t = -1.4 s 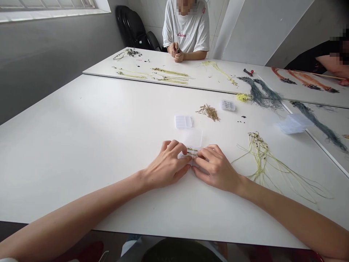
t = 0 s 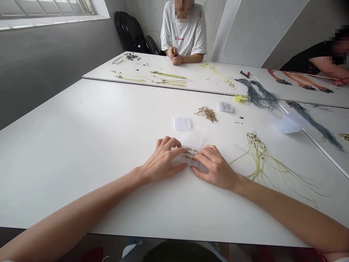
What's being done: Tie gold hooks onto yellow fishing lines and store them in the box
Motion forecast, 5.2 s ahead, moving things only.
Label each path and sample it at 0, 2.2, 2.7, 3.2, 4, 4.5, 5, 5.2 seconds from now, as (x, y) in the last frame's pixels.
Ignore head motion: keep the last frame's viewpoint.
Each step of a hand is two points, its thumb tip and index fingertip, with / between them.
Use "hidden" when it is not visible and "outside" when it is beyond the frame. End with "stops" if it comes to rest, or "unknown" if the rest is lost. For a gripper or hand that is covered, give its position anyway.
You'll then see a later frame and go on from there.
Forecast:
yellow fishing line with swivel: hidden (266, 151) (296, 131) outside outside (253, 151) (231, 156) (221, 158)
right hand: (195, 167)/(193, 163) (273, 153)/(270, 155) (311, 121)/(307, 120) outside outside (258, 152)/(251, 151) (235, 161)/(232, 159) (224, 161)/(223, 163)

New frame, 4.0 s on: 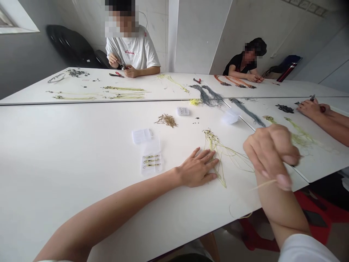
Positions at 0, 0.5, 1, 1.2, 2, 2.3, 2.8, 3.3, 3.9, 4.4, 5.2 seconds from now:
yellow fishing line with swivel: (264, 184) (195, 154) (181, 162) (176, 167) (174, 172) (176, 178) (175, 183) (175, 171) (174, 172) (176, 169) (182, 151)
left hand: (218, 176)/(221, 161) (191, 146)/(192, 150) (176, 161)/(178, 165) (174, 170)/(177, 170) (170, 172)/(174, 175) (171, 178)/(174, 184) (170, 183)/(174, 190) (170, 176)/(173, 177) (169, 175)/(172, 180) (161, 128)/(162, 131) (174, 138)/(174, 146)
right hand: (288, 164)/(298, 162) (198, 153)/(194, 153) (184, 167)/(183, 165) (179, 168)/(179, 170) (176, 174)/(177, 177) (181, 181)/(181, 185) (179, 188)/(180, 189) (179, 173)/(177, 174) (178, 174)/(175, 174) (179, 171)/(179, 172) (185, 154)/(184, 154)

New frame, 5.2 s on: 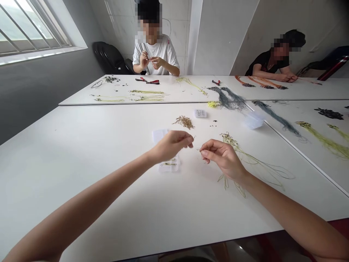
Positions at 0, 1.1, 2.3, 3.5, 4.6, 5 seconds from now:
yellow fishing line with swivel: (200, 151) (192, 160) (190, 162) (191, 163) (196, 167) (191, 162)
gold hook: (194, 138) (191, 161) (188, 161) (187, 160) (193, 168) (188, 159)
left hand: (192, 138)/(192, 145) (192, 164)/(194, 160) (185, 162)/(188, 163) (184, 160)/(185, 163) (188, 168)/(192, 172) (185, 160)/(186, 166)
right hand: (203, 153)/(201, 154) (195, 162)/(194, 164) (192, 164)/(190, 167) (196, 164)/(195, 169) (197, 163)/(201, 169) (194, 168)/(195, 174)

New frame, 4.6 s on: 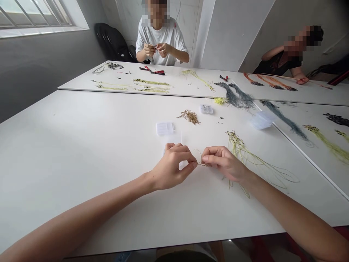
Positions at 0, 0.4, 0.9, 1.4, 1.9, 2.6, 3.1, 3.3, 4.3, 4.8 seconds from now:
yellow fishing line with swivel: (202, 163) (197, 157) (199, 157) (198, 161) (200, 166) (204, 169) (200, 163) (201, 161) (197, 168) (198, 169)
gold hook: (198, 164) (195, 154) (195, 157) (196, 161) (198, 168) (203, 170) (198, 163) (197, 161) hidden hidden
left hand: (194, 164)/(198, 168) (191, 155)/(192, 161) (191, 158)/(192, 164) (194, 163)/(196, 168) (194, 169)/(195, 175) (202, 171)/(205, 180) (196, 159)/(199, 167) (196, 161)/(197, 160) (192, 168)/(200, 166) (193, 170)/(203, 169)
right hand: (203, 159)/(207, 165) (200, 163)/(201, 170) (202, 159)/(207, 164) (200, 161)/(200, 164) (202, 166)/(205, 169) (203, 165)/(202, 166) (206, 165)/(202, 167) (207, 163)/(206, 165) (201, 169)/(200, 174) (201, 172)/(198, 175)

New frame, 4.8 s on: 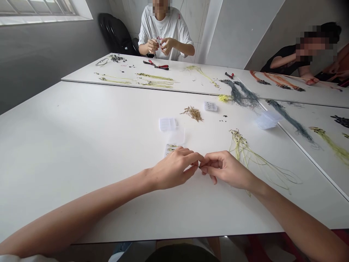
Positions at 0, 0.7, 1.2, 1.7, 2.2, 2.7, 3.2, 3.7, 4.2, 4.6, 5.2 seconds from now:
yellow fishing line with swivel: (200, 166) (200, 165) (199, 160) (201, 158) (201, 159) (203, 156) (205, 159) stops
gold hook: hidden hidden (198, 160) (199, 157) (201, 155) (202, 153) (204, 154) (205, 150) stops
left hand: (195, 166)/(205, 165) (197, 166)/(204, 165) (196, 161)/(198, 166) (201, 161)/(201, 165) (201, 158)/(201, 162) (201, 156)/(204, 158) (202, 157)/(202, 160) (202, 156)/(206, 160) (202, 153)/(205, 162) (204, 156)/(204, 160) (204, 157)/(204, 162)
right hand: (204, 169)/(200, 171) (201, 168)/(203, 174) (202, 163)/(202, 167) (204, 159)/(202, 162) (203, 161)/(202, 164) (203, 159)/(203, 162) (205, 161)/(205, 162) (206, 155)/(207, 157) stops

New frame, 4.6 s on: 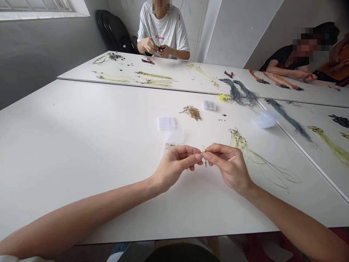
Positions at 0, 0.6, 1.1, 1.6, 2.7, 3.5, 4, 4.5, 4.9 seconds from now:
left hand: (203, 156)/(203, 159) (202, 157)/(203, 162) (204, 160)/(209, 167) (205, 160)/(208, 170) (203, 162)/(210, 166) (203, 159)/(208, 164) (204, 159)/(209, 167) (203, 159)/(208, 168) (203, 159)/(208, 164)

